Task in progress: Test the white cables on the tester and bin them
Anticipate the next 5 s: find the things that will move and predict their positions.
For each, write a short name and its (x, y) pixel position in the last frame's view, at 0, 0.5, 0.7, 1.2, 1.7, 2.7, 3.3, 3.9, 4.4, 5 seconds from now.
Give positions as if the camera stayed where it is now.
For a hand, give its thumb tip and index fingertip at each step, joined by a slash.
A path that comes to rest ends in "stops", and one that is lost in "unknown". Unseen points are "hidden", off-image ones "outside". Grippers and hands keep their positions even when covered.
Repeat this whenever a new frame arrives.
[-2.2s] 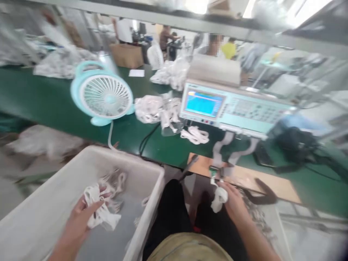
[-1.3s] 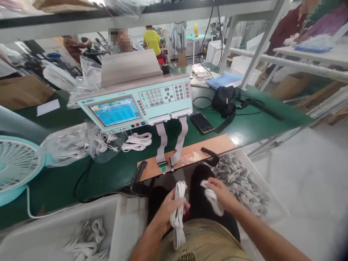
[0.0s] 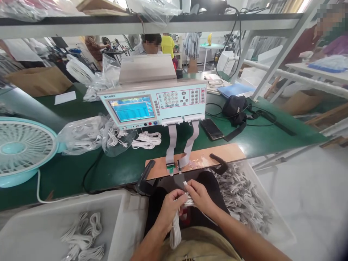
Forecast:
coiled white cable: (189, 202) (189, 197) (185, 194) (183, 193) (180, 196) (178, 190) stops
coiled white cable: (175, 231) (178, 223) (177, 219) (174, 218) (164, 212) (174, 206) (170, 206) (170, 212) (169, 211) (167, 211)
left hand: (188, 196)/(186, 200) (183, 188)/(182, 192) (182, 186)/(180, 191) (180, 186)/(179, 191) (175, 182)/(175, 191) (174, 178)/(176, 185) stops
right hand: (187, 186)/(189, 194) (186, 180)/(188, 187) (183, 178)/(184, 185) (181, 178)/(182, 184) (179, 175)/(180, 182) (179, 176)/(177, 180) (179, 177)/(178, 182) stops

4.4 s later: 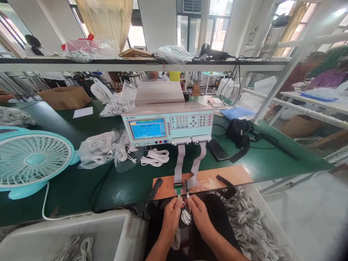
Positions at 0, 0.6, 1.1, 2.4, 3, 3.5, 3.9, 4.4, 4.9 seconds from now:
coiled white cable: (186, 216) (186, 214) (185, 215) hidden (251, 245) hidden hidden hidden hidden
coiled white cable: (176, 238) (175, 237) hidden hidden hidden (210, 242) (208, 231) (196, 239) outside

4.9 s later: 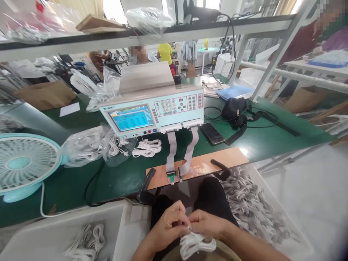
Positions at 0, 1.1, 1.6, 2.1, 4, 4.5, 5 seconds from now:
coiled white cable: (196, 244) (182, 197) (182, 198) (183, 199) hidden hidden (178, 201)
coiled white cable: hidden hidden hidden hidden (137, 242) (131, 239) (147, 231)
left hand: (191, 230)/(192, 231) (179, 189)/(180, 190) (178, 190)/(180, 193) (176, 188)/(177, 196) outside (133, 234)/(133, 234) unknown
right hand: (188, 230)/(191, 237) (183, 187)/(183, 190) (183, 186)/(183, 190) (180, 185)/(183, 190) unknown

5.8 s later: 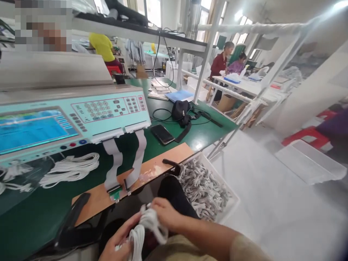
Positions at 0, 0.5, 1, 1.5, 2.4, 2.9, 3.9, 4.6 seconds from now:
coiled white cable: (138, 241) (149, 230) (143, 228) (139, 246) (136, 215) (137, 210) stops
coiled white cable: (132, 249) outside outside (120, 255) (119, 250) (127, 248) (119, 245) (120, 240)
left hand: (136, 232)/(138, 216) (148, 217)/(150, 207) (132, 236)/(137, 221) (131, 247)/(137, 246) (126, 215)/(127, 215) (128, 209)/(129, 208) (120, 206)/(124, 208) (119, 204)/(125, 210)
right hand: (152, 204)/(154, 209) (173, 214)/(165, 206) (142, 241)/(143, 241) (137, 256)/(141, 246) (130, 205)/(132, 209) (130, 201)/(130, 204) (124, 200)/(129, 202) (125, 198)/(124, 201)

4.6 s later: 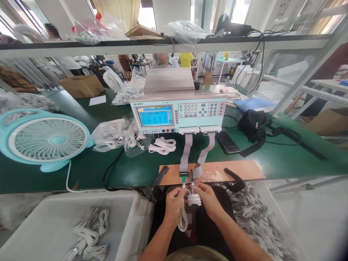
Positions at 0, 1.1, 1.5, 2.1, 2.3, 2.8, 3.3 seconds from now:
coiled white cable: (194, 199) (212, 216) hidden hidden hidden hidden hidden
coiled white cable: (183, 217) (197, 225) (211, 241) (191, 233) (190, 226) (194, 202) (195, 203)
left hand: (186, 189)/(187, 195) (200, 199)/(198, 203) (205, 200)/(206, 210) (194, 228)/(195, 222) (191, 212)/(189, 215) (188, 194)/(188, 196) (187, 190)/(187, 198)
right hand: (193, 187)/(190, 188) (210, 199)/(211, 202) (245, 221)/(243, 218) (196, 233)/(194, 234) (193, 214)/(193, 219) (193, 188)/(193, 195) (192, 186)/(191, 190)

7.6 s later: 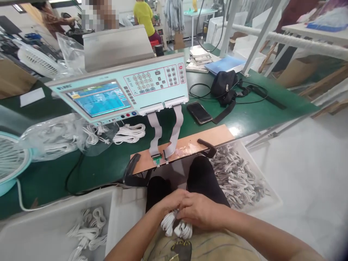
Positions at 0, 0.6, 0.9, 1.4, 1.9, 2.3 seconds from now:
coiled white cable: (184, 229) (184, 228) (180, 218) (167, 179) stops
coiled white cable: (169, 222) (166, 219) (161, 213) (158, 200) (152, 200) (152, 197)
left hand: (191, 201)/(191, 204) (178, 226)/(181, 222) (175, 218)/(176, 213) (162, 173)/(163, 174) (160, 172)/(163, 175) (158, 170)/(161, 177)
right hand: (183, 221)/(176, 224) (185, 221)/(181, 225) (179, 206)/(181, 209) (167, 168)/(169, 172) (166, 168)/(169, 172) (164, 166)/(168, 170)

